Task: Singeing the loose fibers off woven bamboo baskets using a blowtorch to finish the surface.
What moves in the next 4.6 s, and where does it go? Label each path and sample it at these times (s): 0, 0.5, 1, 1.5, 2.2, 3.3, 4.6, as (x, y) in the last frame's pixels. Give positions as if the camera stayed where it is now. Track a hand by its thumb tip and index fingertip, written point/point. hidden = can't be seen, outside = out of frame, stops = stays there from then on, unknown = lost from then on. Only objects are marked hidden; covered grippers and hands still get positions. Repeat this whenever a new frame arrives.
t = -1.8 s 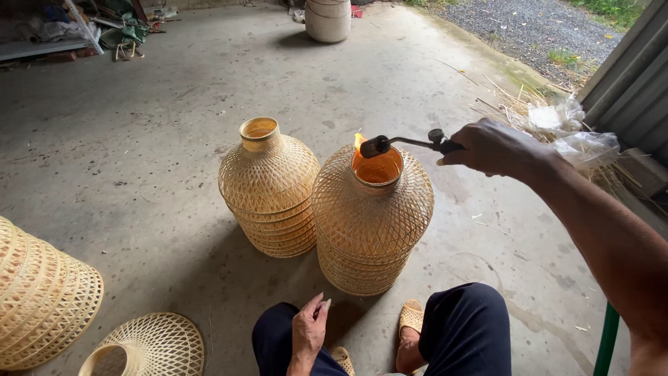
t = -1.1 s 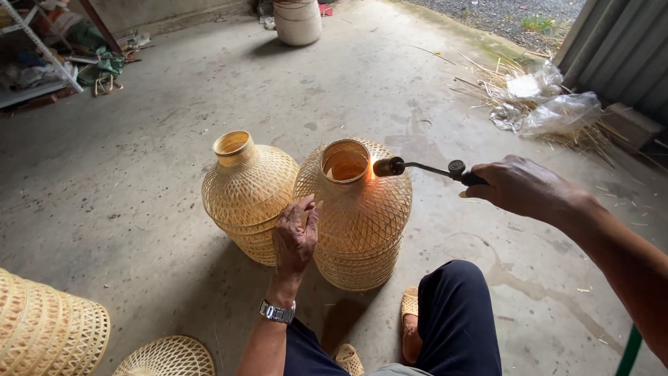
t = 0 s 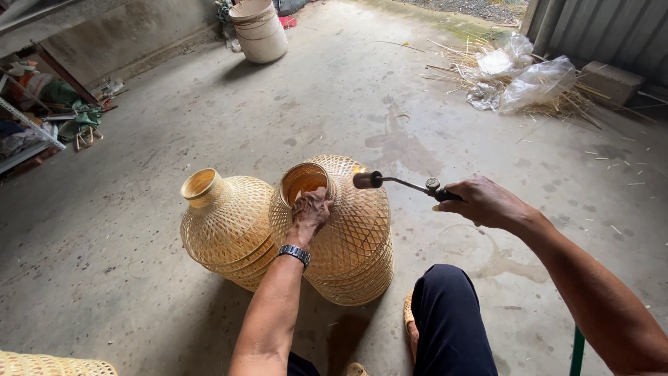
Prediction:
gas blowtorch: (413, 186) (423, 181) (345, 250) (298, 288) (277, 303) (263, 320) (264, 320)
woven bamboo basket: (332, 212) (335, 207) (226, 172) (150, 192) (122, 229) (113, 271) (81, 275)
left hand: (329, 201)/(324, 198) (315, 199)/(304, 199) (163, 228)/(162, 218) (62, 309)/(78, 277) (29, 351)/(57, 319) outside/(70, 338) (95, 368)/(73, 347)
right hand: (437, 208)/(447, 202) (452, 213)/(454, 208) (397, 287)/(391, 270) (354, 318)/(347, 299) (330, 328)/(319, 302) (311, 342)/(313, 325) (313, 342)/(310, 323)

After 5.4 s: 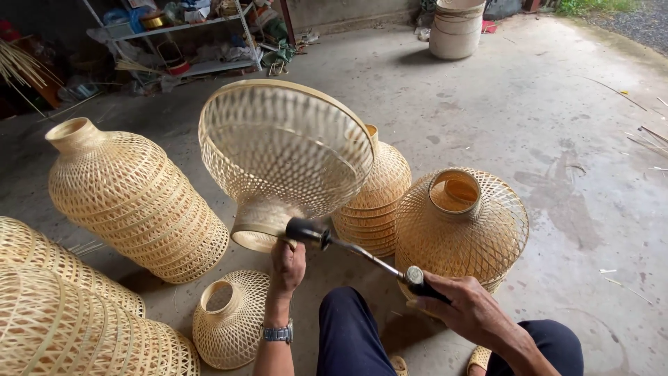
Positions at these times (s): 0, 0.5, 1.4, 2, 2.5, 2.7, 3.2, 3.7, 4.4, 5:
gas blowtorch: (378, 263) (387, 255) (407, 203) (435, 190) (394, 235) (403, 232) (388, 242) (411, 239) (406, 232) (391, 235)
woven bamboo basket: (283, 162) (301, 168) (281, 145) (272, 146) (287, 178) (308, 186) (313, 183) (291, 196) (281, 197) (278, 198)
left hand: (300, 239)/(298, 238) (294, 234)/(284, 219) (283, 235)/(292, 214) (265, 228)/(274, 211) (306, 236)/(280, 208) (299, 225)/(286, 209) (293, 227)/(283, 217) (264, 234)/(251, 223) (252, 237)/(245, 229) (237, 239)/(235, 229)
right hand: (417, 298)/(416, 283) (431, 296)/(426, 272) (449, 246)/(444, 238) (464, 242)/(465, 232) (431, 275)/(427, 246) (430, 274)/(429, 246) (425, 287)/(424, 253) (443, 274)/(443, 251) (430, 276)/(430, 261) (420, 279)/(417, 253)

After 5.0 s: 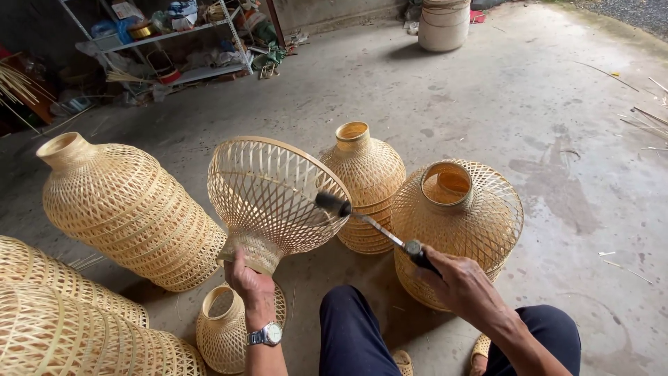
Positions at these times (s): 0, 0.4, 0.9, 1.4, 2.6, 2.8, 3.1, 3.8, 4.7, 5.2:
gas blowtorch: (386, 233) (386, 230) (379, 241) (387, 222) (369, 240) (375, 228) (366, 234) (369, 233) (373, 230) (362, 239)
woven bamboo basket: (273, 202) (270, 201) (259, 203) (247, 204) (236, 200) (237, 201) (233, 203) (226, 203) stops
left hand: (233, 244)/(231, 234) (241, 248)/(230, 240) (220, 251)/(222, 243) (229, 255)/(220, 248) (224, 259)/(215, 253) (197, 257)/(193, 251) (198, 261)/(208, 256) (199, 261)/(201, 254) (189, 260)/(206, 259) (202, 257)/(205, 253)
right hand: (416, 275)/(413, 249) (415, 273)/(418, 248) (413, 277)/(410, 251) (414, 258)/(417, 239) (405, 270)/(400, 248) (402, 268)/(401, 249) (394, 274)/(394, 256) (399, 271)/(396, 258) (404, 263)/(406, 247) (396, 271)/(390, 255)

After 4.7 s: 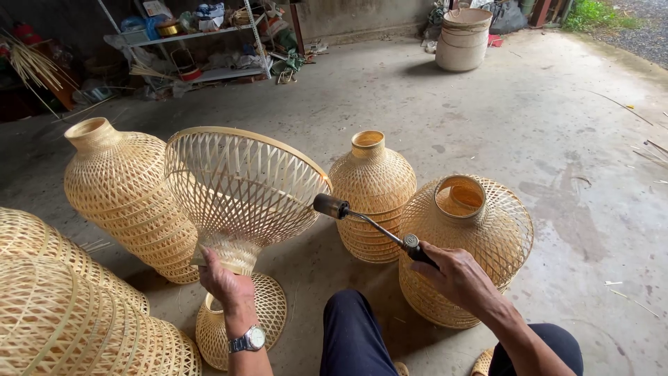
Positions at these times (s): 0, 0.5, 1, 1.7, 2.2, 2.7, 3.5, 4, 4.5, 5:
gas blowtorch: (384, 232) (374, 238) (373, 235) (381, 230) (357, 256) (362, 254) (372, 240) (391, 224) (379, 239) (391, 229)
woven bamboo basket: (243, 194) (244, 196) (233, 198) (233, 196) (226, 201) (241, 203) (245, 199) (251, 194) (270, 184) (280, 178)
left hand: (203, 248)/(218, 249) (217, 245)/(219, 243) (202, 250)/(201, 246) (197, 258)/(199, 246) (197, 256)/(201, 244) (207, 255)/(209, 248) (201, 258)/(205, 251) (211, 247)/(211, 242) (237, 224)/(235, 223) (249, 218)/(246, 214)
right hand: (414, 265)/(416, 250) (406, 272)/(400, 256) (405, 269)/(407, 254) (409, 273)/(411, 262) (389, 293)/(387, 269) (395, 283)/(394, 272) (396, 283)/(395, 266) (413, 263)/(413, 254) (405, 269)/(410, 263) (415, 261)/(420, 254)

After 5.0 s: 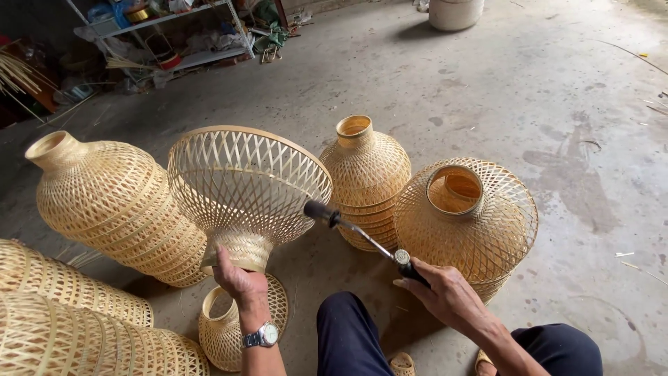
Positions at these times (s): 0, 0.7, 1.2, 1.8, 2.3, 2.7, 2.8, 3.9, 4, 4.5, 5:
gas blowtorch: (375, 243) (370, 247) (350, 263) (352, 261) (353, 265) (392, 227) (395, 237) (385, 228) (379, 239) (355, 260) (387, 243)
woven bamboo basket: (248, 193) (251, 196) (240, 196) (243, 195) (220, 213) (225, 215) (224, 216) (233, 205) (235, 204) (235, 196) (234, 195)
left hand: (216, 246)/(217, 237) (224, 243)/(220, 238) (233, 252)/(232, 239) (261, 251)/(250, 239) (246, 262)/(246, 253) (226, 274)/(214, 262) (221, 278)/(211, 267) (247, 266)/(253, 274) (248, 266)/(255, 268) (261, 262)/(260, 253) (240, 274)/(247, 279)
right hand: (402, 280)/(409, 269) (393, 291)/(397, 283) (383, 297)/(387, 284) (381, 294)/(390, 284) (387, 298)/(388, 282) (419, 272)/(417, 256) (425, 272)/(426, 262) (411, 273)/(415, 258) (412, 277)/(416, 267) (391, 298)/(392, 278) (422, 285)/(423, 272)

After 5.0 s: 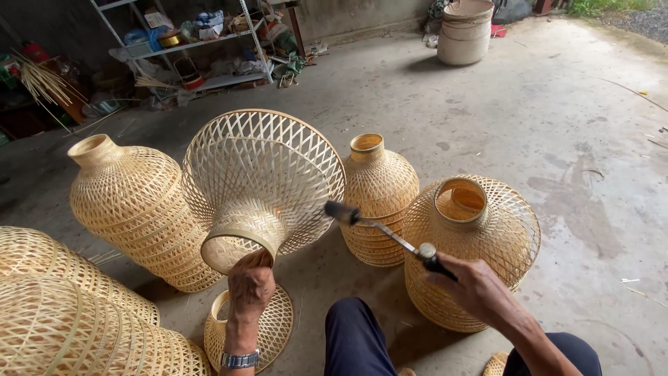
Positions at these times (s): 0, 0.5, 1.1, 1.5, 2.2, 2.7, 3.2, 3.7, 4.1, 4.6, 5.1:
gas blowtorch: (398, 239) (411, 219) (411, 194) (391, 206) (401, 180) (388, 183) (414, 153) (411, 154) (439, 185) (418, 235) (443, 229)
woven bamboo basket: (261, 188) (253, 189) (268, 182) (290, 177) (292, 182) (296, 188) (305, 190) (304, 188) (295, 195) (299, 194) (310, 217)
left hand: (260, 260)/(266, 265) (250, 264)/(259, 264) (262, 263)/(262, 245) (275, 242)/(274, 241) (273, 248)/(272, 246) (276, 250)/(272, 253) (281, 262)/(286, 247) (280, 261)/(286, 246) (271, 258)/(277, 258) (268, 236)/(263, 230) (255, 258)/(264, 247)
right hand: (428, 278)/(430, 268) (440, 255)/(439, 248) (440, 234)/(449, 233) (429, 240)/(426, 226) (441, 214)/(442, 204) (429, 216)/(437, 206) (447, 187)/(458, 184) (451, 190)/(453, 181) (475, 219)/(471, 205) (451, 278)/(452, 272) (475, 277)/(475, 267)

